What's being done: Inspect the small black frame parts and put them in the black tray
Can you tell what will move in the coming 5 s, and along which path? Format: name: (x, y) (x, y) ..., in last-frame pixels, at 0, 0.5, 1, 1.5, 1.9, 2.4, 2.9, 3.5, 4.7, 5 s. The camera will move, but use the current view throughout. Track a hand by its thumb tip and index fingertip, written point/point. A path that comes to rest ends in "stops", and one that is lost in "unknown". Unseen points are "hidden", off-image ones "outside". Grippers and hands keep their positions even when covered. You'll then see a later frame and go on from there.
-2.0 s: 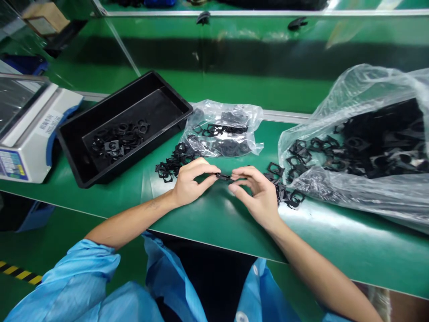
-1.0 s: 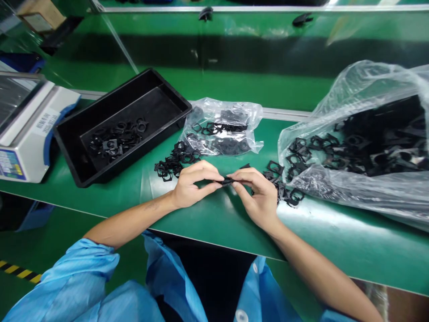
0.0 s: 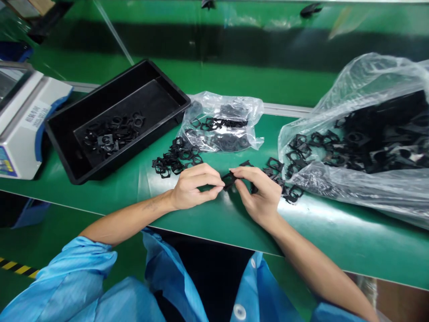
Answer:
left hand: (223, 185)/(224, 187) (219, 178)/(222, 178) (222, 173)/(219, 170) (224, 177)/(222, 174) (223, 176)/(224, 174) (224, 181)/(223, 177) (225, 186)/(222, 182) (227, 184)/(218, 178) (227, 176)/(219, 177) (225, 181)/(222, 171)
right hand: (238, 177)/(230, 177) (230, 180)/(230, 179) (225, 178)/(228, 177) (226, 178)/(231, 184) (226, 178)/(234, 186) (226, 176)/(234, 186) (225, 177)/(233, 187) (224, 176)/(232, 186) (225, 174)/(234, 185) (227, 174)/(236, 184)

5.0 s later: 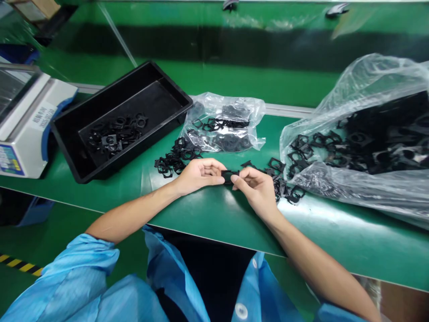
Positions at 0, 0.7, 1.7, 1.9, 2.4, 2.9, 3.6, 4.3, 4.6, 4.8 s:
left hand: (227, 181)/(224, 172) (228, 179)/(222, 173) (224, 170)/(222, 166) (224, 172)/(222, 166) (227, 178)/(223, 170) (226, 176)/(222, 170) (227, 182)/(223, 179) (227, 181)/(223, 180) (224, 178)/(223, 177) (224, 176)/(224, 174)
right hand: (228, 174)/(238, 184) (227, 181)/(226, 185) (234, 178)/(229, 171) (229, 178)/(230, 174) (229, 179)/(230, 178) (229, 178)/(231, 184) (227, 177)/(229, 183) (229, 178)/(228, 180) (230, 178)/(230, 176) (231, 177)/(232, 175)

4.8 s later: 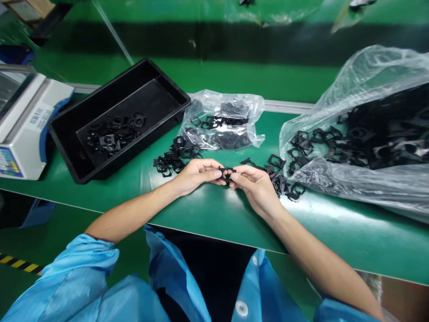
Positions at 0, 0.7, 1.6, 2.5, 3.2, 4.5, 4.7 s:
small black plastic frame part: (247, 163) (247, 163) (247, 163) (246, 160) (224, 170) (229, 166) (228, 169)
left hand: (224, 174)/(223, 172) (225, 173)/(223, 172) (118, 116)/(126, 110) (200, 151)/(204, 143) (220, 171)/(229, 163) stops
right hand: (230, 174)/(232, 173) (228, 175)/(230, 173) (268, 173)/(259, 166) (242, 160)/(246, 164) (228, 173)/(228, 168) (231, 168)/(229, 167) (228, 170)/(228, 168)

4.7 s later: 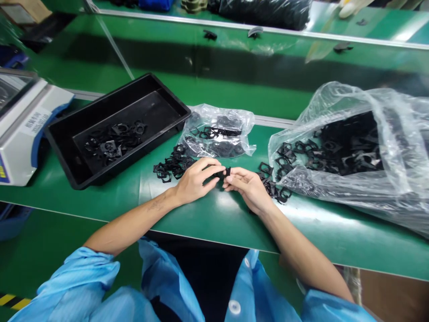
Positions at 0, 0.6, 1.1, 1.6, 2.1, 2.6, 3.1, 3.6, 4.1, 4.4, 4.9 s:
left hand: (217, 176)/(226, 169) (222, 179)/(224, 176) (220, 179)/(224, 176) (221, 179)/(225, 176) (220, 179)/(227, 177) (219, 173)/(219, 168) (219, 173)/(219, 172) (218, 173)/(217, 173) stops
right hand: (226, 175)/(226, 174) (227, 172)/(227, 180) (229, 171)/(228, 181) (227, 172)/(226, 182) (226, 175)/(228, 182) (227, 178)/(225, 175) (225, 177)/(223, 178) (225, 179)/(222, 179) (227, 178)/(223, 175) (228, 178)/(229, 178) (230, 178)/(230, 178)

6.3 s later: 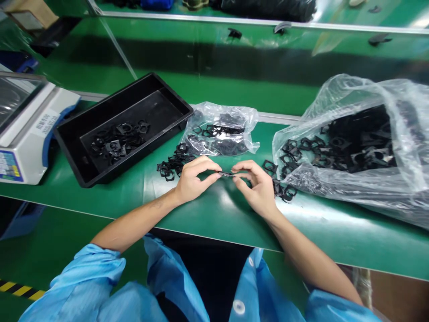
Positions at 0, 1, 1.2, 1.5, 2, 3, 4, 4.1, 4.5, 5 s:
right hand: (230, 175)/(234, 172) (229, 177)/(232, 175) (230, 177)/(233, 178) (230, 177)/(234, 180) (229, 177)/(233, 180) (227, 173)/(234, 181) (226, 179)/(227, 180) (225, 182)/(227, 180) (228, 179)/(228, 181) (230, 175)/(229, 187)

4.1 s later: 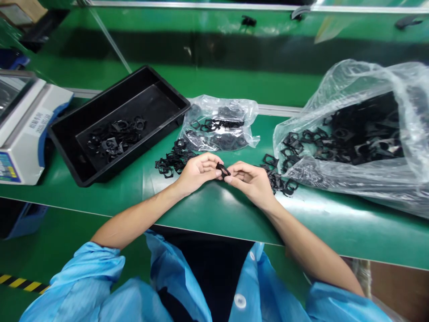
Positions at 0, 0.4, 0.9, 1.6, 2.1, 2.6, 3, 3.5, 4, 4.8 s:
left hand: (226, 171)/(221, 165) (225, 173)/(220, 167) (225, 171)/(222, 166) (224, 171)/(222, 164) (224, 174)/(225, 164) (226, 172)/(223, 169) (227, 179)/(223, 174) (228, 181)/(223, 175) (226, 174)/(221, 170) (224, 166)/(218, 161)
right hand: (224, 177)/(226, 176) (227, 174)/(228, 176) (229, 170)/(229, 182) (230, 168)/(224, 175) (232, 173)/(231, 179) (227, 171)/(227, 180) stops

